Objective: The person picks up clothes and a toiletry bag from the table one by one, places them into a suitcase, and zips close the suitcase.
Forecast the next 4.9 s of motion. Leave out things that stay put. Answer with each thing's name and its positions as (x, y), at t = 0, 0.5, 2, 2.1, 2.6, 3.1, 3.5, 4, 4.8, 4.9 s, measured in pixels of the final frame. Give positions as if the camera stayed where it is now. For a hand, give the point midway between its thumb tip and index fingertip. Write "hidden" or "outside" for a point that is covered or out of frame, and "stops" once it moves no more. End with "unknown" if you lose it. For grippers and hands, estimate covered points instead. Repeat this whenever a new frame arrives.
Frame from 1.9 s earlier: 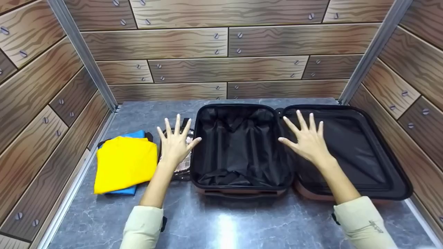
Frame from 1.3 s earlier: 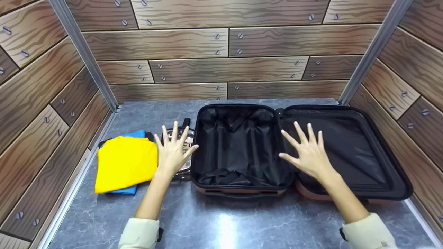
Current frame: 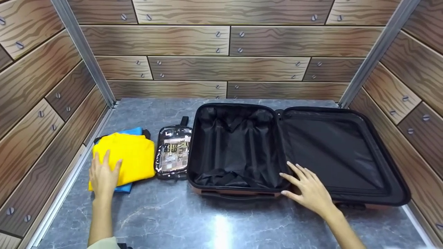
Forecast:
yellow folded garment: (125, 158) (122, 159) (125, 157) (125, 155) (129, 147) (130, 140) (138, 133) (149, 129) (178, 124) (183, 124)
left hand: (125, 158) (116, 171) (119, 159) (119, 157) (128, 146) (130, 139) (137, 134) (148, 130) (176, 126) (181, 125)

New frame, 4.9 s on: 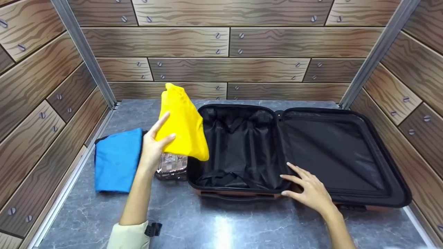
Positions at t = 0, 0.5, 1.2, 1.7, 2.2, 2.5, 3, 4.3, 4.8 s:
yellow folded garment: (182, 125) (201, 126) (222, 133) (236, 139) (243, 144) (240, 150) (235, 156) stops
left hand: (180, 126) (199, 127) (221, 132) (237, 137) (243, 141) (234, 143) (223, 154) (218, 148) (211, 139)

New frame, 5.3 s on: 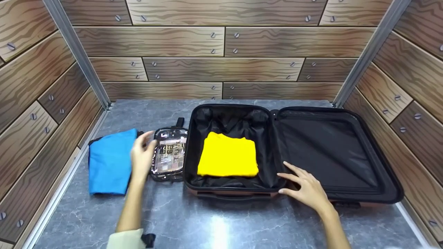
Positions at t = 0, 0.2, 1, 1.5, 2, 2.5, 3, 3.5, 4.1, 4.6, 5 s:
blue folded garment: (111, 161) (111, 161) (111, 161) (111, 161) (113, 160) (116, 158) (116, 157) (120, 146) (137, 139) (152, 139) (166, 140)
left hand: (162, 140) (143, 144) (103, 172) (107, 176) (116, 172) (123, 168) (121, 166) (125, 153) (140, 148) (152, 148) (164, 148)

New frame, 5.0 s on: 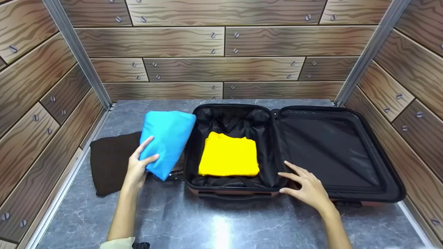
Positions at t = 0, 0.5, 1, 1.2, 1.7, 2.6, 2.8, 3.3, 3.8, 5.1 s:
blue folded garment: (166, 140) (181, 142) (194, 144) (199, 144) (212, 144) (236, 143) (240, 143) (246, 141) (247, 141) (246, 146)
left hand: (165, 148) (178, 149) (192, 150) (196, 150) (209, 151) (236, 146) (240, 146) (248, 142) (251, 142) (246, 152)

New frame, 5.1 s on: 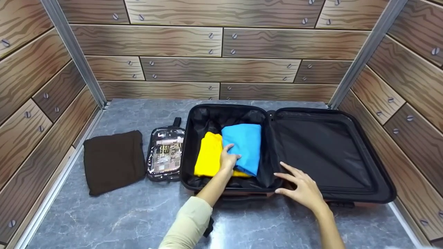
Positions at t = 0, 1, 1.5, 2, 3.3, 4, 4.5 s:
left hand: (242, 153) (240, 144) (205, 139) (149, 150) (106, 178) (113, 171) (113, 168)

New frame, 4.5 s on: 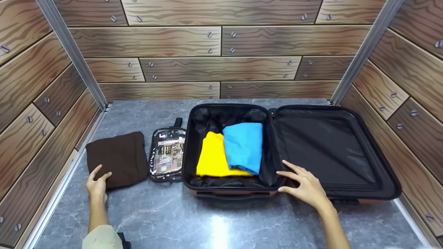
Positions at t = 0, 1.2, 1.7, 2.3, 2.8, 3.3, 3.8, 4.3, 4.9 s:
dark brown folded garment: (117, 160) (115, 151) (118, 148) (126, 144) (136, 141) (145, 139) (155, 138) (164, 136) (181, 134)
left hand: (116, 170) (112, 148) (117, 143) (124, 139) (133, 136) (141, 135) (149, 133) (159, 129) (179, 128)

